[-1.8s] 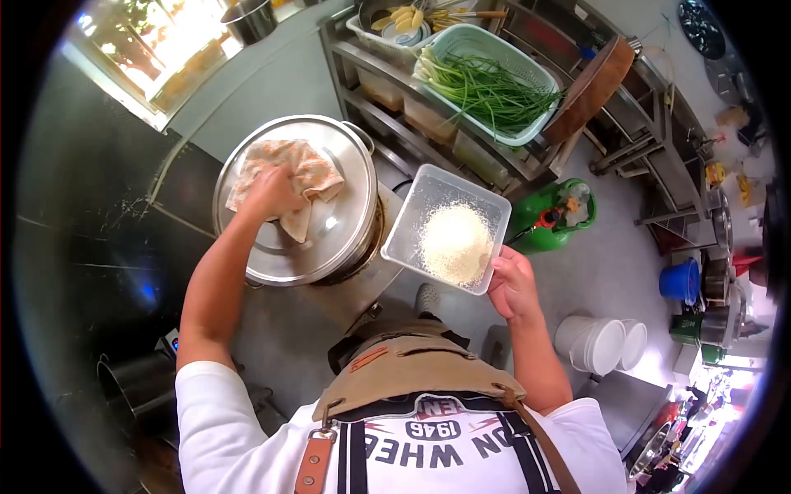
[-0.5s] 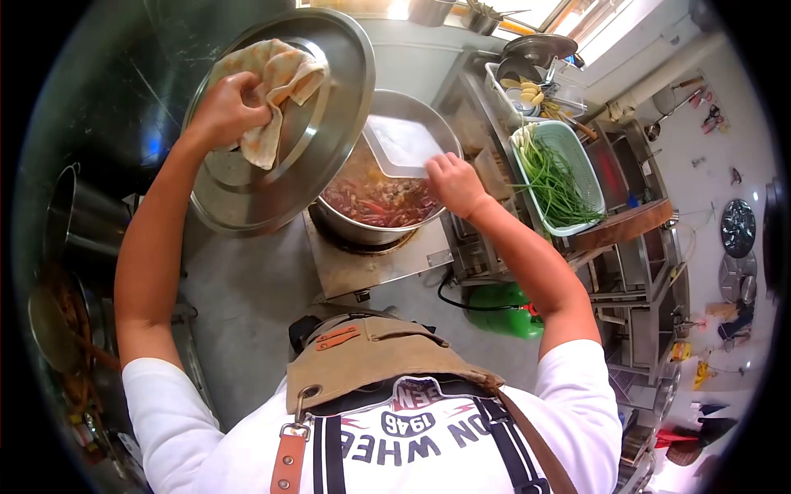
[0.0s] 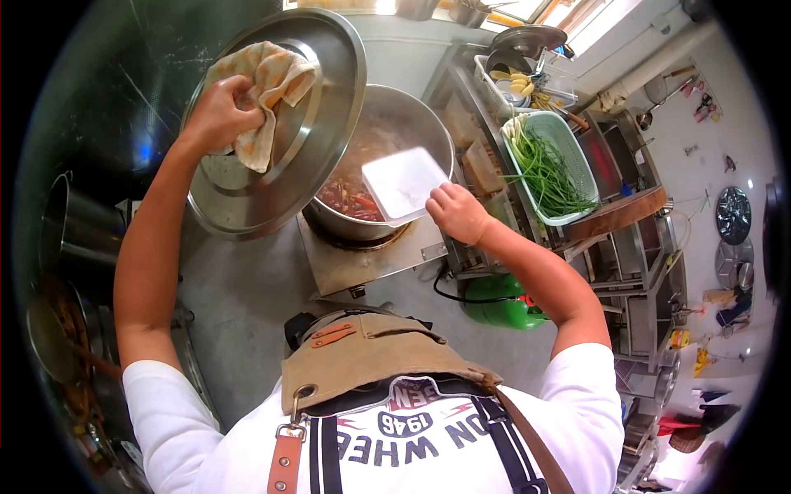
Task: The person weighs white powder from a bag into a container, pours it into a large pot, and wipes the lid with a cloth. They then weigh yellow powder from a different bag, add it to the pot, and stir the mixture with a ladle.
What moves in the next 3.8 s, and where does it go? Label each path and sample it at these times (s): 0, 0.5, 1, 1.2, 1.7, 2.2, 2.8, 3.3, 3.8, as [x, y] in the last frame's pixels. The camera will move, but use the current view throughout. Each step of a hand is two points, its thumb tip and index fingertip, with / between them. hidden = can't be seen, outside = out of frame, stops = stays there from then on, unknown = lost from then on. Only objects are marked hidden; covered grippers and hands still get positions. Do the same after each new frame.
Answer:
large steel pot lid: [274, 123] [280, 127] [299, 125] [338, 129] [367, 148] [377, 142] stops
orange and white cloth: [263, 94] [269, 97] [295, 91] [338, 106] [369, 130] [385, 130] stops
clear square plastic container: [405, 185] [403, 187] [429, 166] [524, 178] [537, 255] [525, 257] [450, 268] [174, 388] outside
left hand: [258, 112]/[252, 90] [264, 117]/[257, 94] [299, 114]/[292, 87] [348, 126]/[343, 104] [381, 152]/[381, 131] [415, 163]/[413, 144] [382, 170]/[381, 148] [179, 430]/[184, 415] outside
right hand: [437, 209]/[437, 205] [434, 212]/[434, 209] [458, 209]/[469, 202] [535, 214]/[535, 214] [552, 296]/[546, 291] [549, 291]/[545, 285] [490, 309]/[481, 299] [194, 376]/[194, 378] [171, 398]/[179, 396]

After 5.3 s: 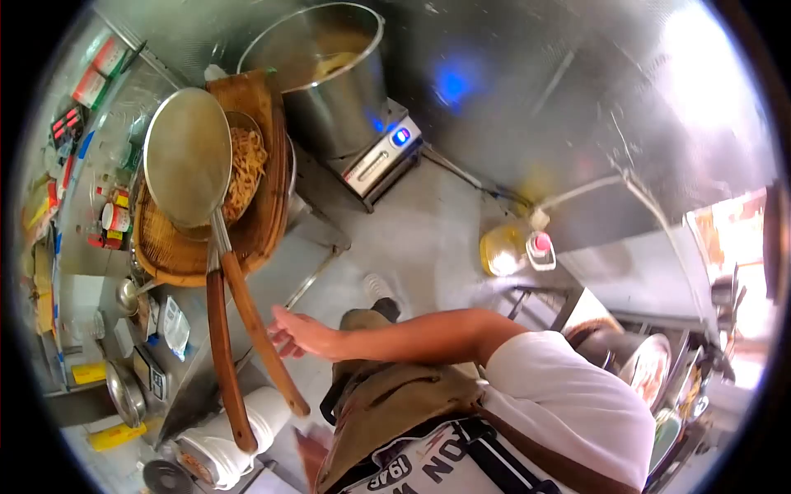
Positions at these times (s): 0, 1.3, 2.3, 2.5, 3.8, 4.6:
large fine-mesh strainer with wooden handle: [188, 157] [188, 157] [188, 157] [188, 158] [211, 27] [221, 45]
wire skimmer holding fried strips: [235, 170] [235, 170] [240, 180] [237, 180] [212, 186] [220, 193]
left hand: [293, 421]/[315, 419] [390, 298]/[404, 299] [231, 315]/[224, 318] [218, 300]/[226, 298] [229, 286]/[236, 282] [248, 293]/[242, 306]
right hand: [277, 308]/[271, 331] [360, 174]/[357, 171] [237, 232]/[244, 229] [216, 239]/[221, 242] [218, 114]/[220, 108] [260, 85]/[253, 87]

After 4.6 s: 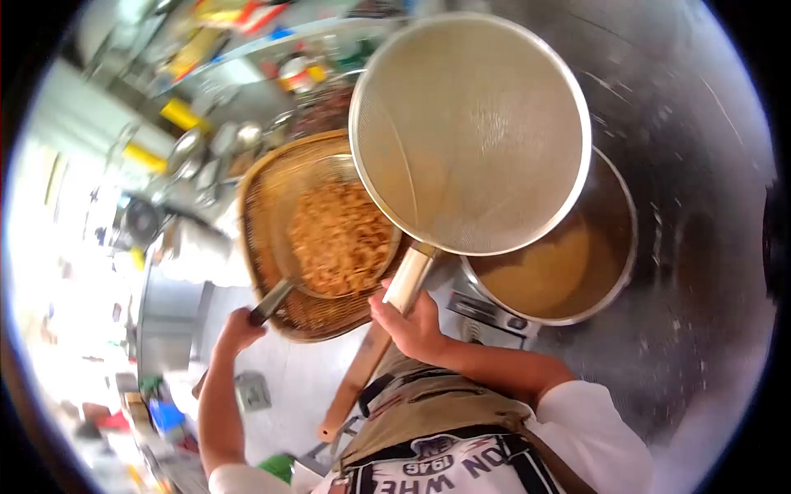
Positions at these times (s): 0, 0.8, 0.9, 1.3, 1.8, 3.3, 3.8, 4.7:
large fine-mesh strainer with wooden handle: [470, 133] [355, 194] [364, 197] [373, 206] stops
wire skimmer holding fried strips: [339, 230] [319, 238] stops
rectangular metal tray of brown food: [235, 171] [235, 171] [235, 171] [235, 171] hidden [236, 168] [240, 156] [240, 156]
small steel mesh skimmer: hidden [283, 134] [283, 134] [283, 134] [283, 134] [283, 134] [283, 134] [270, 118]
left hand: [260, 331]/[252, 327] [246, 302]/[243, 302] [248, 287]/[246, 287] [251, 265]/[249, 277] [212, 301]/[213, 305] [232, 178]/[239, 180] [224, 170]/[229, 172] [268, 147]/[273, 147]
right hand: [380, 309]/[385, 288] [306, 302]/[318, 315] [306, 306]/[315, 316] [350, 335]/[356, 340] [352, 347]/[362, 351] [187, 294]/[193, 293] [244, 172]/[249, 173] [250, 150]/[248, 158]

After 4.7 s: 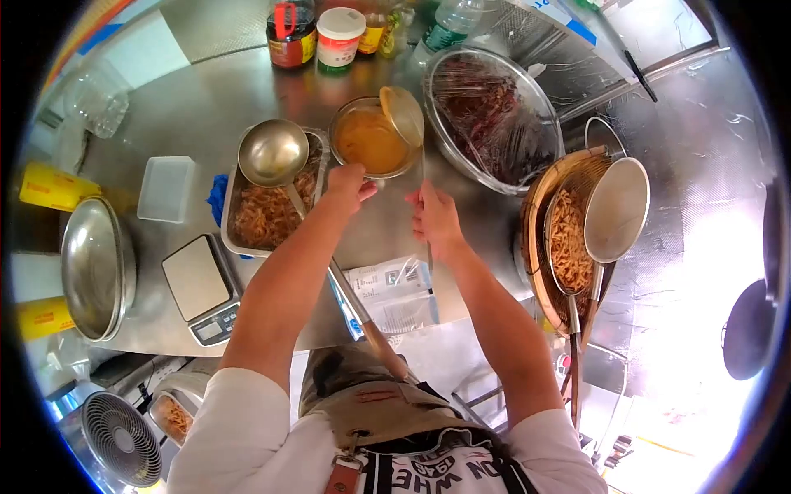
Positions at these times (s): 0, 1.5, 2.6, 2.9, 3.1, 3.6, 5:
small steel bowl: [373, 138] [471, 408] [585, 372] [611, 335] [623, 310] [623, 265] [610, 266]
small steel mesh skimmer: [402, 116] [507, 450] [606, 375] [628, 327] [645, 282] [618, 159] [578, 168]
left hand: [365, 169]/[365, 168] [445, 435]/[442, 432] [573, 385]/[569, 384] [604, 353]/[599, 351] [617, 330]/[612, 328] [618, 288]/[614, 287] [615, 289]/[612, 288]
right hand: [424, 185]/[410, 202] [502, 480]/[492, 477] [596, 407]/[586, 411] [630, 356]/[624, 361] [649, 317]/[645, 321] [651, 179]/[649, 178] [595, 146]/[594, 147]

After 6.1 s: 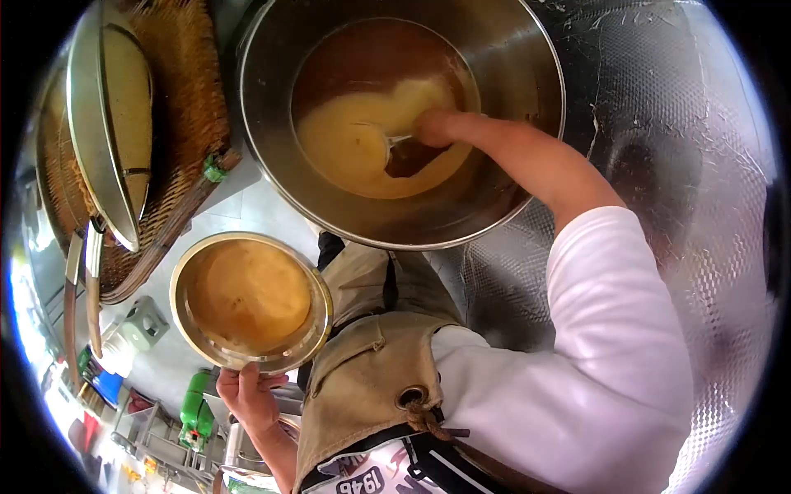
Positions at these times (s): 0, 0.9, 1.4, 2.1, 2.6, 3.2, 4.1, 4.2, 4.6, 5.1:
small steel bowl: [251, 303] [325, 234] [367, 146] [347, 145] [343, 141] [350, 131] [349, 138] [355, 146] [332, 188] [292, 250]
small steel mesh skimmer: [363, 148] [403, 30] [410, 89] [388, 115] [428, 106] [432, 112] [476, 51] [485, 2] [433, 28] [461, 103]
left hand: [249, 364]/[252, 355] [272, 299]/[288, 294] [329, 175]/[342, 180] [330, 176]/[335, 195] [323, 173]/[335, 184] [335, 161]/[339, 172] [319, 182]/[329, 183] [318, 193]/[328, 196] [279, 270]/[291, 257] [266, 313]/[274, 306]
right hand: [426, 141]/[434, 136] [481, 119]/[481, 130] [476, 257]/[469, 233] [452, 268]/[445, 280] [474, 252]/[461, 268] [474, 251]/[463, 268] [513, 207]/[489, 213] [537, 159]/[511, 172] [517, 56]/[524, 62] [514, 76]/[516, 77]

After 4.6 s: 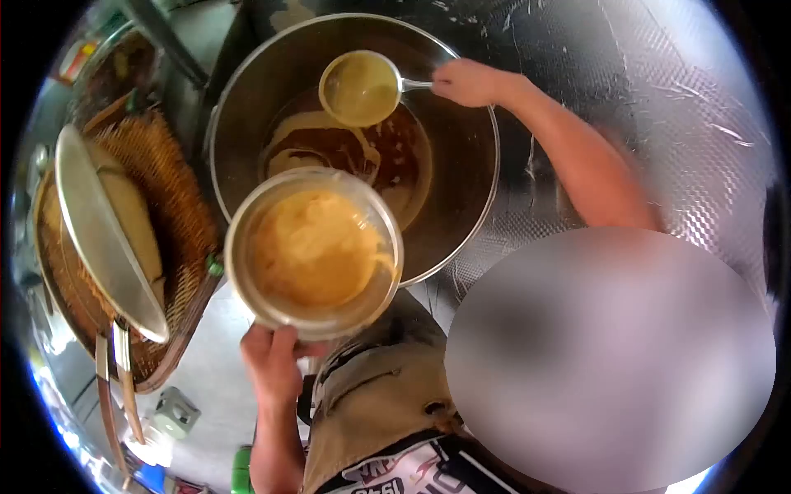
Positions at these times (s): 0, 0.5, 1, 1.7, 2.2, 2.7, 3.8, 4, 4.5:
small steel bowl: [314, 253] [297, 311] [298, 320] [288, 332] [283, 339] [286, 330] [327, 198] [320, 178] [288, 204]
small steel mesh skimmer: [360, 89] [405, 145] [408, 152] [390, 206] [338, 223] [294, 199] [336, 45] [308, 117] [303, 162]
left hand: [290, 327]/[297, 316] [288, 366]/[294, 360] [294, 368]/[291, 361] [288, 384]/[285, 371] [290, 393]/[285, 382] [290, 386]/[293, 378] [306, 249]/[315, 250] [306, 217]/[315, 220] [288, 229]/[301, 232]
right hand: [436, 90]/[445, 92] [442, 105]/[445, 105] [433, 110]/[433, 111] [432, 176]/[434, 173] [397, 213]/[400, 213] [346, 219]/[348, 219] [403, 135]/[403, 151] [407, 198]/[396, 199] [402, 241]/[397, 233]

